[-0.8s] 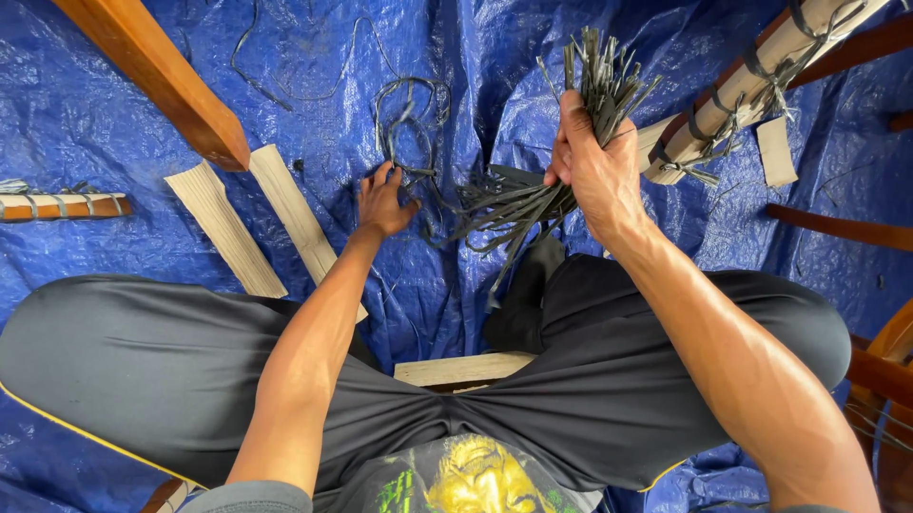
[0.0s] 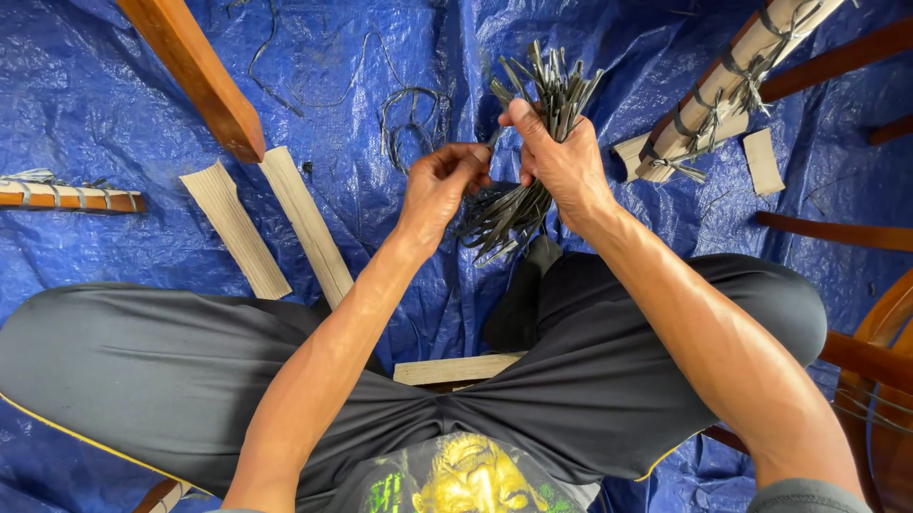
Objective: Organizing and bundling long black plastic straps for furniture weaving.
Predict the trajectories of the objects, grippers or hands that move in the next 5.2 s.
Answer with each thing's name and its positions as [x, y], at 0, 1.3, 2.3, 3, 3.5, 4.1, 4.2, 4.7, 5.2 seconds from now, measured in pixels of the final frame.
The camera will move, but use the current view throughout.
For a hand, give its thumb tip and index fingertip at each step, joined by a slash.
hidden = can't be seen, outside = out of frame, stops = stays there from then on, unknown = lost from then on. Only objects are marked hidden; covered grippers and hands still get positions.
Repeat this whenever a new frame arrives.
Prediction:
bundle of black plastic straps: [535, 154] [595, 147] [545, 152] [607, 140] [626, 164] [563, 159] [563, 149] [501, 187] [527, 172]
single black plastic strap: [408, 140] [408, 140] [502, 145] hidden hidden hidden hidden hidden hidden
thin black plastic strap: [399, 110] [399, 110] [399, 110] [399, 110] [399, 110] [421, 97] [420, 102] [459, 149] [455, 136]
left hand: [475, 152]/[485, 150] [418, 169]/[419, 142] [496, 156]/[500, 148] [468, 190]/[473, 184] [419, 162]/[401, 131] [407, 88]/[405, 73] [410, 88]/[413, 74] [449, 143]/[459, 129] [413, 123]/[415, 112]
right hand: [519, 102]/[506, 128] [585, 121]/[573, 153] [562, 91]/[529, 102] [629, 75]/[609, 100] [643, 108]/[618, 140] [560, 98]/[551, 150] [547, 92]/[529, 135] [475, 139]/[458, 149] [492, 137]/[501, 154]

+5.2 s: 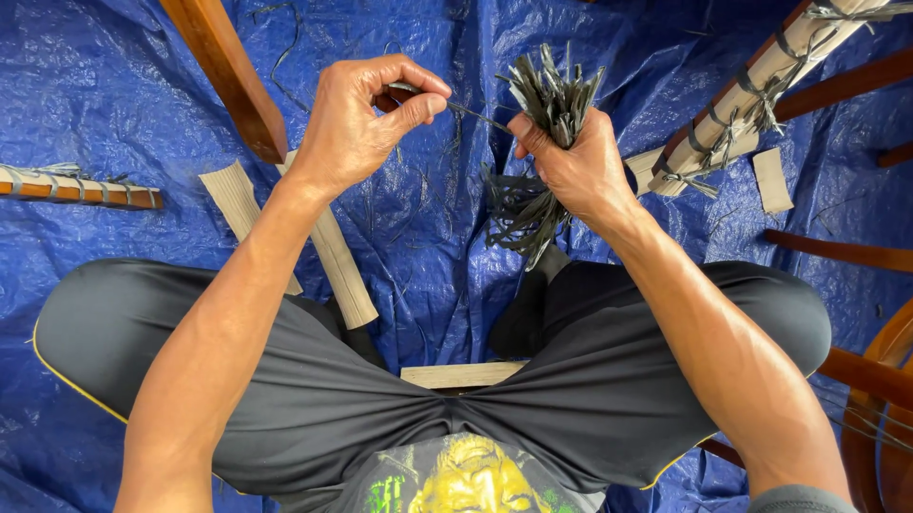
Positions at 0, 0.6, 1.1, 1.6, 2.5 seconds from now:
bundle of black plastic straps: [542, 154] [520, 161] [536, 149] [603, 138] [558, 143]
thin black plastic strap: [479, 115] [489, 136] hidden hidden hidden
left hand: [442, 103]/[444, 93] [490, 147]/[490, 133] [493, 111]/[486, 108] [431, 178]/[416, 152] [429, 126]/[400, 84]
right hand: [512, 120]/[518, 138] [496, 139]/[490, 146] [513, 124]/[506, 135] [588, 131]/[591, 119] [557, 101]/[547, 134]

